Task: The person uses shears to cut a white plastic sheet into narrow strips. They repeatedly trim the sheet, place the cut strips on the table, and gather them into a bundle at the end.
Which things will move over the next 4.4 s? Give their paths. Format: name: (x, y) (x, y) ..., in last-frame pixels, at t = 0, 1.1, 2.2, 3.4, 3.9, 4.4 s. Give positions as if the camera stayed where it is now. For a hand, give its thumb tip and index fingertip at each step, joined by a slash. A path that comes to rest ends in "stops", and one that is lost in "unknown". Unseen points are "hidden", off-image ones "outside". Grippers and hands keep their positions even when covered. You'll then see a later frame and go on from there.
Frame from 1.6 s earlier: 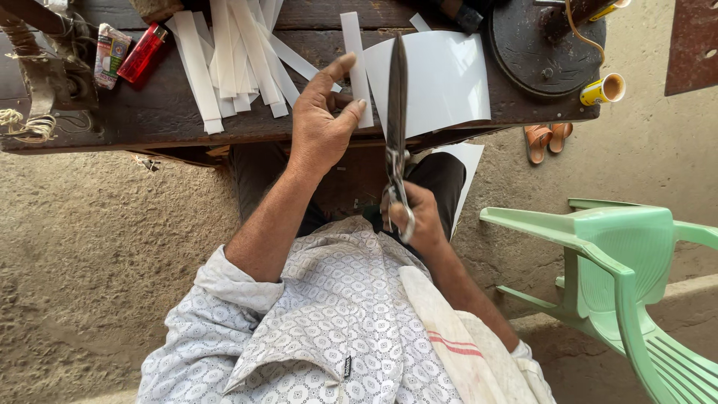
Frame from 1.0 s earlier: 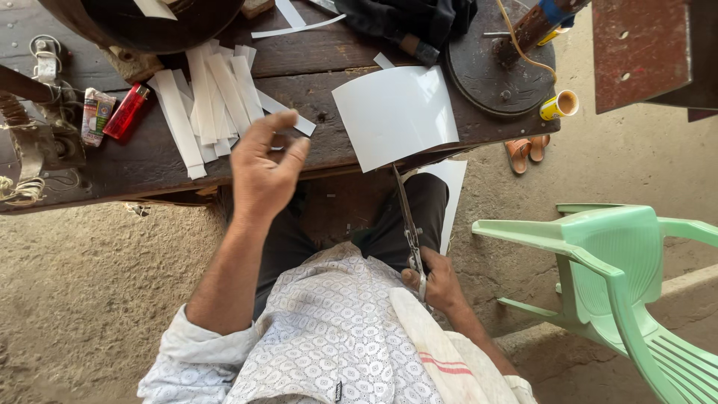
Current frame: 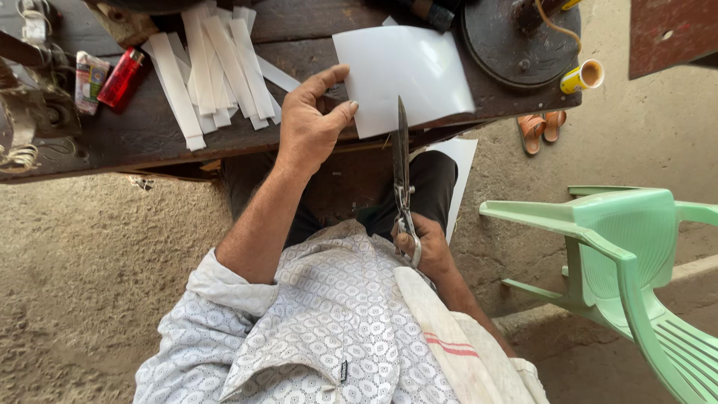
large metal shears: (403, 189) (381, 171) (380, 169) (376, 140) (375, 127) (375, 127)
right hand: (399, 235)/(395, 236) (374, 220)/(379, 218) (374, 219)/(379, 223) (366, 186)/(372, 202) (366, 170)/(369, 188) (372, 173)/(371, 189)

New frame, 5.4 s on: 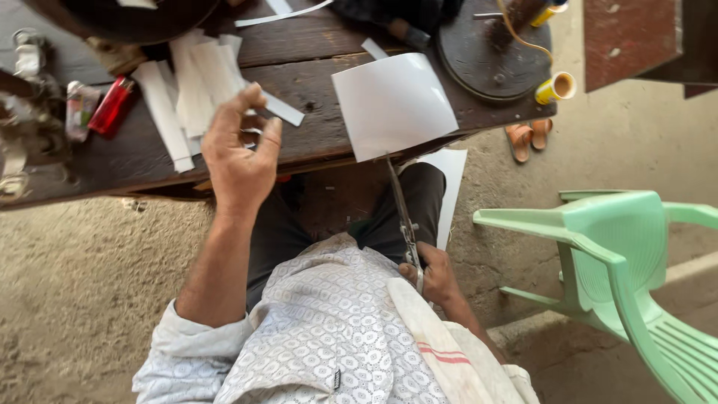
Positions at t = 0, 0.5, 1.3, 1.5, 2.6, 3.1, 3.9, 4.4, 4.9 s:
large metal shears: (407, 227) (410, 227) (393, 204) (386, 202) (358, 173) (356, 160) (351, 160) (348, 149) (338, 133)
white plastic sheet: (394, 104) (398, 108) (386, 94) (392, 93) (342, 78) (347, 81) (346, 81) (345, 78) (338, 72)
left hand: (276, 124)/(260, 90) (364, 149)/(357, 110) (362, 129)/(351, 90) (355, 117)/(354, 87) (318, 105)/(300, 70) (320, 110)/(305, 73) stops
right hand: (398, 268)/(413, 264) (404, 269)/(411, 265) (386, 251)/(389, 252) (380, 248)/(382, 249) (359, 220)/(367, 219) (354, 213)/(364, 209) (350, 209)/(363, 219) (346, 197)/(358, 209) (335, 179)/(347, 195)

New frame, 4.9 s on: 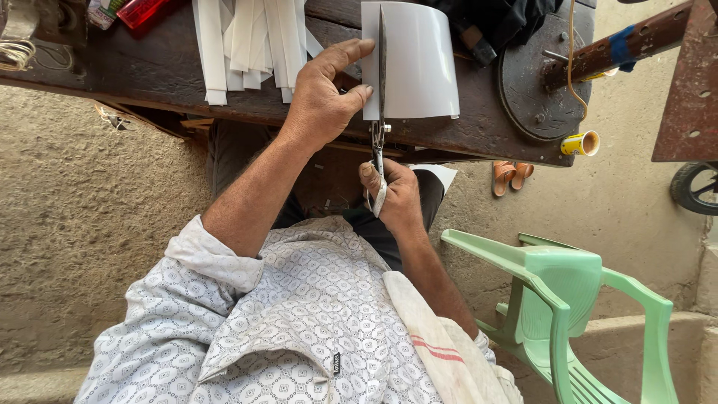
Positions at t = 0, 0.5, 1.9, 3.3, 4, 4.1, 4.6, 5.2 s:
large metal shears: (379, 121) (378, 115) (384, 188) (386, 176) (377, 180) (379, 182) (381, 181) (422, 171)
white plastic sheet: (409, 62) (404, 52) (407, 77) stops
white plastic strip: hidden hidden (375, 85) (385, 113) (376, 119) (375, 128) (377, 141) (329, 110)
left hand: (370, 91)/(372, 47) (368, 87)/(368, 44) (369, 120)/(374, 85) (378, 151)/(387, 113) (375, 121)/(382, 87) (372, 128)/(380, 93) (374, 142)/(382, 105) (327, 108)/(314, 54)
right hand: (363, 166)/(365, 184) (365, 157)/(366, 176) (373, 235)/(368, 230) (364, 225)/(368, 226) (358, 230)/(363, 232) (358, 230)/(363, 231) (359, 230)/(361, 228) (396, 214)/(394, 217)

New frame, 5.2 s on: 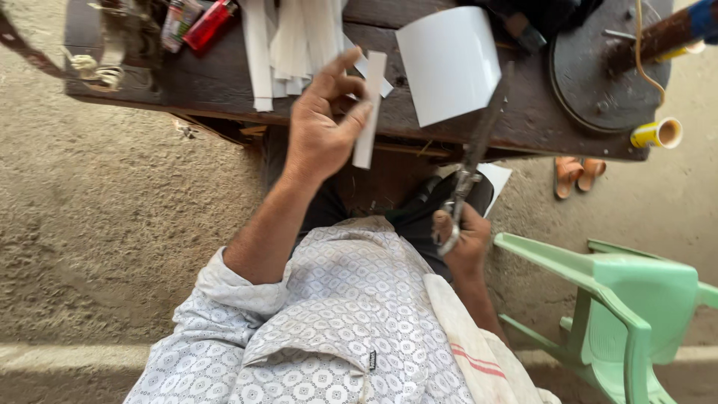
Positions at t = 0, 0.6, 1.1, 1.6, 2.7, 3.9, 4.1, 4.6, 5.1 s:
large metal shears: (469, 168) (516, 78) (499, 49) stops
bundle of white plastic strips: (292, 47) (292, 47) (306, 38) (318, 29) (261, 117) (283, 90) (333, 47) (338, 59) (320, 57)
left hand: (367, 108)/(354, 55) (298, 38)/outside (327, 74)/outside (275, 103)/(275, 89) (279, 100)/(310, 113) (316, 97)/(327, 112) (353, 59)/(348, 48) (362, 59)/(350, 28) (354, 49)/(354, 51)
right hand: (440, 214)/(439, 217) (495, 133)/(522, 145) (434, 86)/(446, 61) (290, 90)/(345, 21) (327, 139)/(291, 116) (343, 121)/(335, 77) (330, 126)/(359, 38) (317, 80)/(340, 15) (299, 77)/outside

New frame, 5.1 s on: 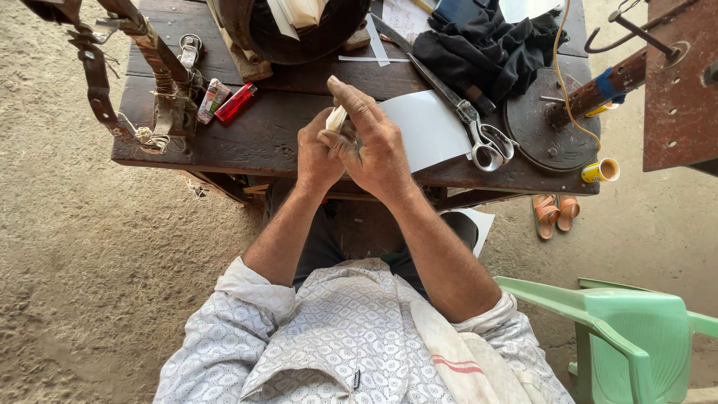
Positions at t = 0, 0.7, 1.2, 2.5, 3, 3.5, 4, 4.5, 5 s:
bundle of white plastic strips: (337, 119) (338, 157) (338, 182) (357, 231) (363, 237) (357, 236) (363, 237) (363, 240) (367, 242)
left hand: (355, 115)/(355, 116) (347, 122)/(350, 120) (346, 198)/(347, 203) (376, 247)/(367, 229) (385, 255)/(372, 233) (374, 247)/(366, 231) (380, 253)/(368, 231) stops
right hand: (316, 135)/(330, 81) (314, 124)/(310, 98) (328, 174)/(331, 142) (397, 249)/(395, 235) (392, 246)/(393, 237) (403, 245)/(402, 230) (396, 247)/(394, 236) (401, 245)/(397, 230) (401, 243)/(396, 232)

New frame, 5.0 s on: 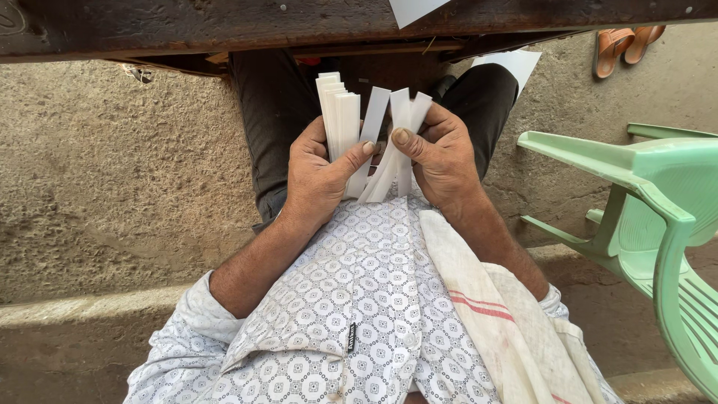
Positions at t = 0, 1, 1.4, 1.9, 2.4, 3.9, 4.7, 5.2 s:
left hand: (369, 148)/(361, 123) (369, 151)/(368, 137) (370, 153)/(364, 136) (364, 152)/(363, 135) (365, 153)/(369, 143) (353, 147)/(366, 142) stops
right hand: (402, 133)/(397, 115) (391, 142)/(386, 123) (390, 140)/(384, 125) (392, 133)/(383, 120) (390, 132)/(387, 118) (394, 130)/(387, 119) (388, 135)/(387, 121) (389, 134)/(387, 121)

